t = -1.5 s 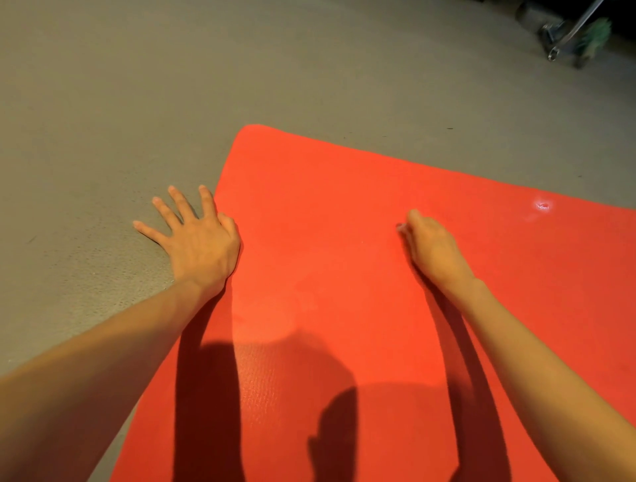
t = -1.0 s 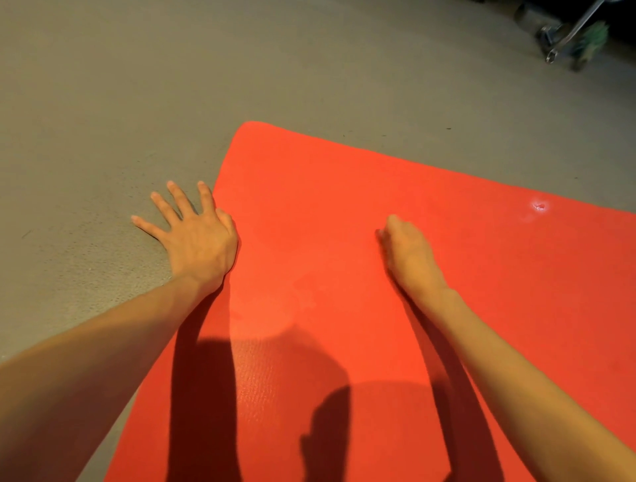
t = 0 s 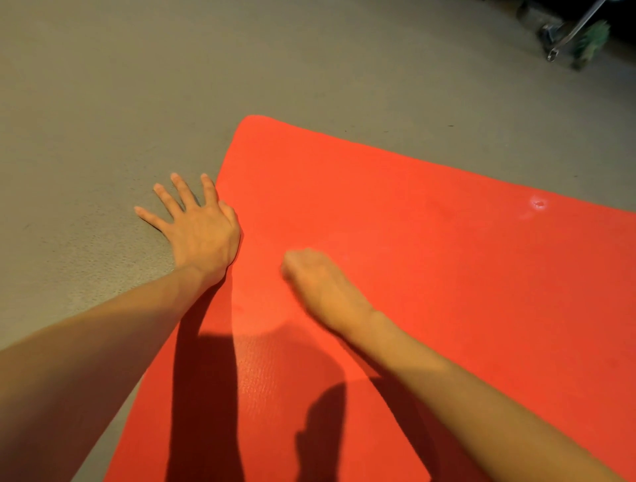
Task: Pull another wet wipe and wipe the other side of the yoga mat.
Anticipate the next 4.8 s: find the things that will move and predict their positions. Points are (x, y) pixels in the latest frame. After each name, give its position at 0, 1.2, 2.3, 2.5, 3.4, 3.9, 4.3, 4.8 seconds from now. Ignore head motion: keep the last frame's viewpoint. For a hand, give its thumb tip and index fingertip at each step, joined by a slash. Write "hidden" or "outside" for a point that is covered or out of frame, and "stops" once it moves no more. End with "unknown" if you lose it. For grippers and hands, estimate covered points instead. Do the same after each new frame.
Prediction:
crumpled white wet wipe: hidden (335, 244) (364, 263) (366, 263) (325, 279) (322, 341) (379, 289) (445, 244)
left hand: (218, 206)/(200, 180) (218, 203)/(204, 177) (258, 275)/(238, 246) (263, 322)/(241, 287) (257, 319)/(239, 281) stops
right hand: (290, 274)/(289, 271) (335, 246)/(343, 253) (367, 265)/(375, 274) (368, 265)/(373, 269) (330, 276)/(336, 285) (327, 343)/(340, 351) (381, 287)/(391, 294) (454, 245)/(459, 246)

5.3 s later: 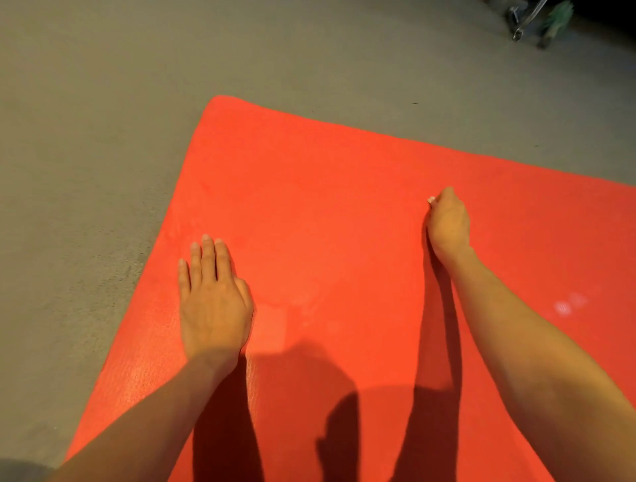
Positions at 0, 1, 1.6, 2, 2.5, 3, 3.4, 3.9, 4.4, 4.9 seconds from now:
red yoga mat: (412, 303) (412, 303) (412, 303) (412, 303) (412, 303) (412, 303) (412, 303) (412, 303) (412, 303) (508, 327)
crumpled white wet wipe: (431, 201) (263, 290) (306, 292) (273, 331) (247, 368) (246, 367) (309, 323) (302, 391) (337, 386) (341, 384)
left hand: (229, 277)/(212, 245) (229, 275)/(213, 243) (231, 274)/(213, 241) (228, 274)/(213, 241) (229, 274)/(213, 239) (230, 272)/(215, 238) (231, 271)/(221, 236) (246, 349)/(249, 318) (247, 471)/(258, 382) (225, 433)/(216, 370)
right hand: (441, 200)/(445, 203) (272, 302)/(274, 302) (310, 303)/(310, 301) (280, 341)/(282, 341) (262, 370)/(263, 377) (262, 368)/(263, 377) (317, 333)/(320, 336) (314, 404)/(315, 402) (356, 418)/(348, 396) (350, 397)/(348, 388)

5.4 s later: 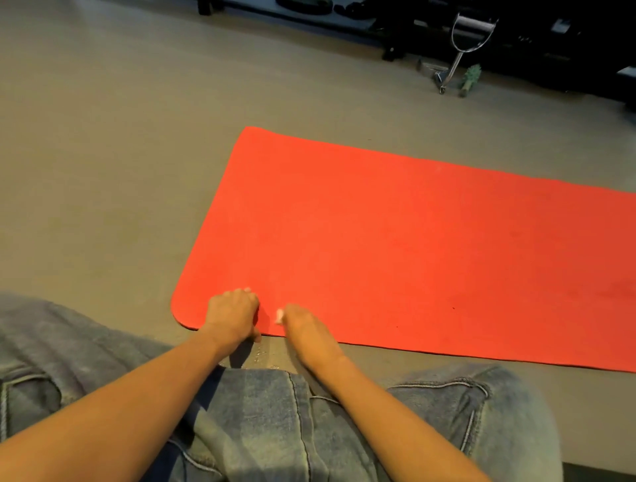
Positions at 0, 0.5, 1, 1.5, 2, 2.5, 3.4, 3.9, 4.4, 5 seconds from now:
red yoga mat: (422, 250) (422, 250) (422, 250) (422, 250) (452, 257) (451, 260) (437, 267) (434, 269) (428, 263) (429, 263)
crumpled white wet wipe: (280, 316) (312, 310) (286, 323) (405, 305) (399, 305) (395, 311) (356, 306) (363, 306) (427, 315) (411, 336)
left hand: (260, 332)/(250, 300) (262, 332)/(251, 296) (264, 332)/(252, 301) (278, 326)/(301, 298) (281, 313)/(301, 301) (284, 297)/(286, 298) (241, 323)/(251, 310) (252, 323)/(255, 314) (253, 316)/(256, 312) (249, 319)/(254, 309)
right hand: (290, 322)/(285, 323) (322, 321)/(317, 313) (303, 325)/(293, 317) (417, 308)/(418, 307) (398, 310)/(397, 311) (397, 315)/(397, 317) (358, 311)/(359, 305) (375, 311)/(371, 305) (426, 311)/(425, 309) (405, 329)/(402, 330)

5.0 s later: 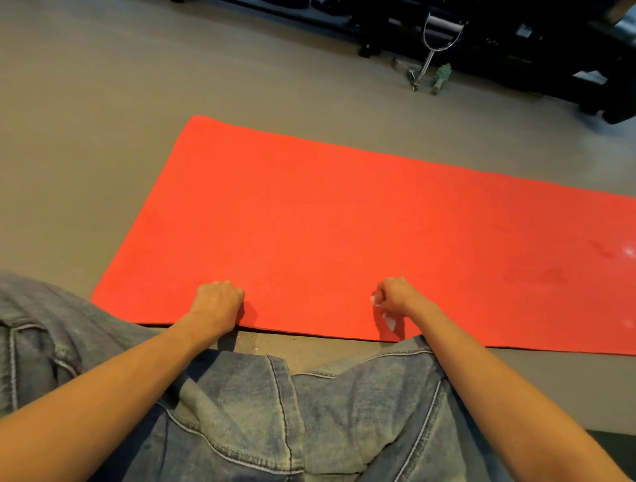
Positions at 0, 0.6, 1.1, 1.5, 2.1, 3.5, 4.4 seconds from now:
red yoga mat: (399, 244) (400, 244) (400, 245) (401, 245) (400, 245) (380, 237) (380, 237)
crumpled white wet wipe: (385, 314) (361, 336) (397, 303) (398, 298) (398, 305) hidden (262, 291)
left hand: (229, 302)/(233, 293) (227, 302)/(232, 294) (227, 302)/(232, 295) (227, 303)/(233, 295) (226, 302)/(232, 296) (255, 290)/(242, 289) (242, 298)/(238, 288)
right hand: (379, 308)/(376, 309) (367, 339)/(363, 336) (398, 301)/(399, 299) (398, 297)/(402, 295) (397, 296)/(401, 301) (385, 287)/(390, 276) (269, 297)/(270, 297)

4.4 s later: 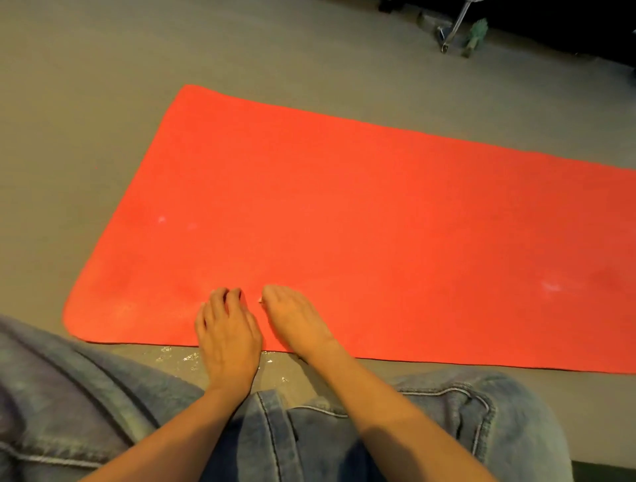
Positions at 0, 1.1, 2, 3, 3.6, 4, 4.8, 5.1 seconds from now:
red yoga mat: (397, 241) (397, 241) (390, 260) (339, 259) stops
crumpled white wet wipe: (261, 300) (377, 262) (324, 297) (342, 273) (291, 258) (261, 271) (295, 251) hidden
left hand: (238, 309)/(234, 296) (307, 363)/(302, 324) (237, 363)/(241, 353) (277, 321)/(265, 318) (250, 254)/(241, 234) (235, 251)/(225, 231) (287, 257)/(290, 243) (295, 250)/(292, 247)
right hand: (270, 307)/(271, 308) (378, 260)/(382, 264) (327, 294)/(329, 290) (343, 270)/(349, 276) (292, 258)/(298, 264) (265, 270)/(271, 273) (319, 259)/(332, 241) (318, 259)/(331, 242)

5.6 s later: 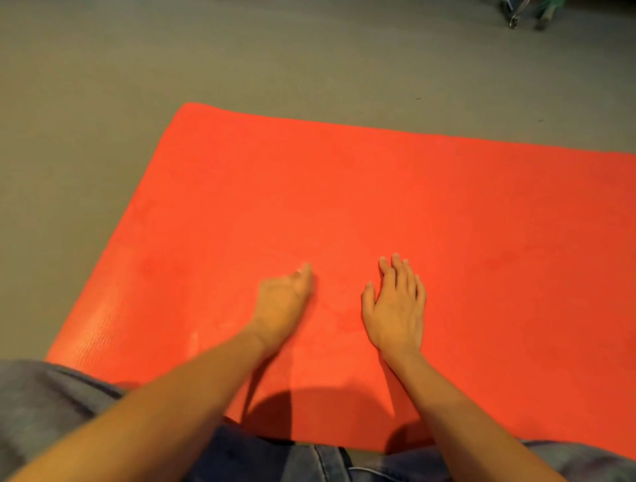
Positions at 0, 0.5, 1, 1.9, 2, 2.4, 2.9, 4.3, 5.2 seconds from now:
left hand: (300, 287)/(297, 279) (255, 311)/(257, 307) (260, 294)/(255, 295) (350, 319)/(347, 321) (320, 294)/(315, 296) (331, 293)/(328, 291) (253, 227)/(246, 233) (281, 179)/(273, 182) (362, 233)/(361, 226)
right hand: (372, 284)/(386, 263) (370, 285)/(384, 265) (378, 285)/(383, 266) (399, 267)/(389, 259) (402, 261)/(397, 248) (398, 260)/(397, 246) (397, 258)/(396, 246) (400, 248)/(399, 242) (402, 248)/(399, 243)

